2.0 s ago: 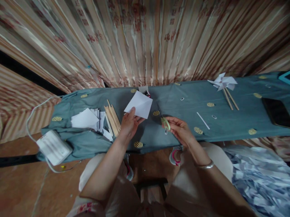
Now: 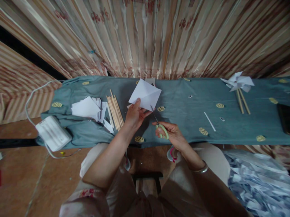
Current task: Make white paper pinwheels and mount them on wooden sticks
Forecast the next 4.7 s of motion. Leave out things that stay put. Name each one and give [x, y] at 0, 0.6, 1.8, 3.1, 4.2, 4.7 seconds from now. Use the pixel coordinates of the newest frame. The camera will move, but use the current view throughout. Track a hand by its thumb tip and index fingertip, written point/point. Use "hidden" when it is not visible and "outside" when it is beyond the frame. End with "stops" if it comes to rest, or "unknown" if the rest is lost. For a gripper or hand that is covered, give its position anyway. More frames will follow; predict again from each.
creased white paper square: [145, 95] [145, 95] [147, 97] [149, 98] stops
left hand: [140, 98]/[142, 98] [140, 99]/[143, 97] [142, 100]/[144, 99] [144, 102]/[147, 102] stops

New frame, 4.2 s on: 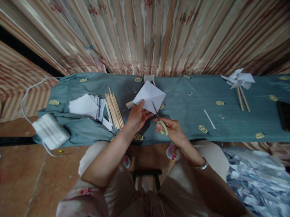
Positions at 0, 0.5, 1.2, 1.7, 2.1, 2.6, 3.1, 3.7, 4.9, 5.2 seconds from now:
creased white paper square: [150, 96] [149, 97] [142, 91] [161, 112] [162, 106] [157, 105] [144, 93] [147, 96] stops
green-handled scissors: [159, 119] [159, 120] [163, 124] [180, 110] [177, 109] [173, 111] [159, 126] [159, 124] stops
left hand: [146, 99]/[147, 100] [145, 100]/[147, 99] [136, 94]/[138, 94] [158, 108]/[156, 110] [162, 108]/[162, 109] [161, 111]/[157, 109] [149, 98]/[144, 98] [151, 101]/[147, 99] [151, 103]/[148, 102] [152, 105]/[150, 104]
right hand: [155, 127]/[155, 123] [155, 126]/[154, 123] [162, 129]/[159, 127] [171, 118]/[174, 111] [165, 114]/[171, 109] [161, 116]/[167, 111] [157, 134]/[154, 129] [156, 131]/[154, 128] stops

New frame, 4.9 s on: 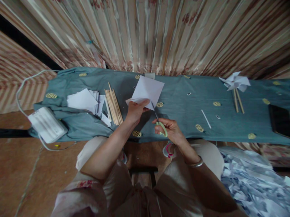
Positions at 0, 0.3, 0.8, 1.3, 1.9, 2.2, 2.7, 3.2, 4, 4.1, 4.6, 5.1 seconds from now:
creased white paper square: [148, 92] [149, 93] [150, 94] [151, 95] [152, 96] [152, 96] [152, 96] [152, 96] [156, 102] [159, 107] [163, 112] [174, 106]
green-handled scissors: [158, 121] [158, 120] [158, 120] [159, 119] [159, 119] [159, 119] [159, 119] [160, 120] [182, 106] [184, 103] [185, 103] [198, 100]
left hand: [151, 100]/[148, 99] [152, 102]/[149, 101] [153, 103]/[150, 102] [153, 104]/[150, 104] [155, 104]/[151, 105] [154, 105]/[150, 105] [154, 105]/[151, 104] [155, 103]/[150, 102] [155, 107]/[152, 103] [157, 111]/[155, 109] [159, 116]/[156, 117] [157, 113]/[155, 114]
right hand: [154, 128]/[153, 124] [154, 128]/[153, 123] [153, 127]/[154, 123] [154, 128]/[154, 123] [154, 127]/[154, 122] [153, 127]/[154, 123] [154, 127]/[155, 123] [153, 128]/[154, 123] [175, 109]/[174, 106] [174, 108]/[175, 104] [173, 105]/[178, 102] [185, 102]/[191, 100]

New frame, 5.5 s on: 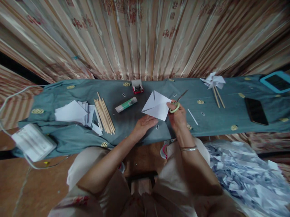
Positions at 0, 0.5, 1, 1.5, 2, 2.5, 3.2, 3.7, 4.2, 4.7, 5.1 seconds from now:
creased white paper square: [157, 105] [142, 103] [132, 98] [134, 99] [134, 99] [134, 99] [135, 100] [136, 101] stops
green-handled scissors: [176, 102] [162, 107] [148, 123] stops
left hand: [158, 121]/[155, 117] [138, 103]/[140, 104] [127, 99]/[131, 98] [129, 100]/[133, 99] [129, 100]/[133, 100] [129, 100]/[133, 100] [131, 101]/[134, 100] [132, 101]/[135, 101] [133, 102]/[137, 102] stops
right hand: [167, 103]/[171, 103] [156, 107]/[156, 109] [145, 128]/[144, 126] [145, 131]/[145, 127] [144, 130]/[144, 127] stops

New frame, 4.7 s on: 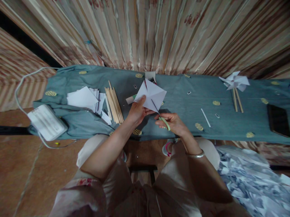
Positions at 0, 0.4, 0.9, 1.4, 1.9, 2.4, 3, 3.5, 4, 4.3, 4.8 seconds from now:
creased white paper square: [150, 95] [151, 95] [150, 95] [148, 93] [146, 93] [160, 107] [164, 101] [158, 101] [146, 90] [145, 89] [148, 91]
green-handled scissors: [160, 116] [161, 116] [161, 117] [160, 118] [172, 118] [181, 107] [181, 104] [170, 107] [160, 117] stops
left hand: [147, 94]/[150, 96] [147, 94]/[150, 96] [147, 94]/[150, 96] [144, 92]/[146, 93] [143, 92]/[144, 92] [157, 104]/[156, 105] [159, 102]/[162, 103] [155, 102]/[156, 103] [141, 91]/[146, 91] [140, 89]/[145, 90] [142, 93]/[148, 91]
right hand: [154, 125]/[156, 121] [154, 125]/[156, 121] [154, 125]/[156, 121] [155, 127]/[157, 124] [167, 123]/[166, 122] [173, 110]/[173, 108] [170, 105]/[173, 106] [161, 107]/[164, 108] [155, 120]/[153, 120] [154, 124]/[152, 123] [153, 123]/[153, 123]

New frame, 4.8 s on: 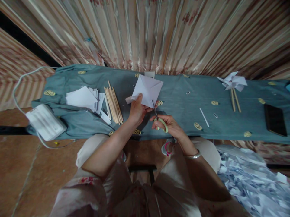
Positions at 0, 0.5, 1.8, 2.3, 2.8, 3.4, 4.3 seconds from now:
left hand: [142, 93]/[148, 91] [143, 93]/[149, 94] [144, 95]/[152, 96] stops

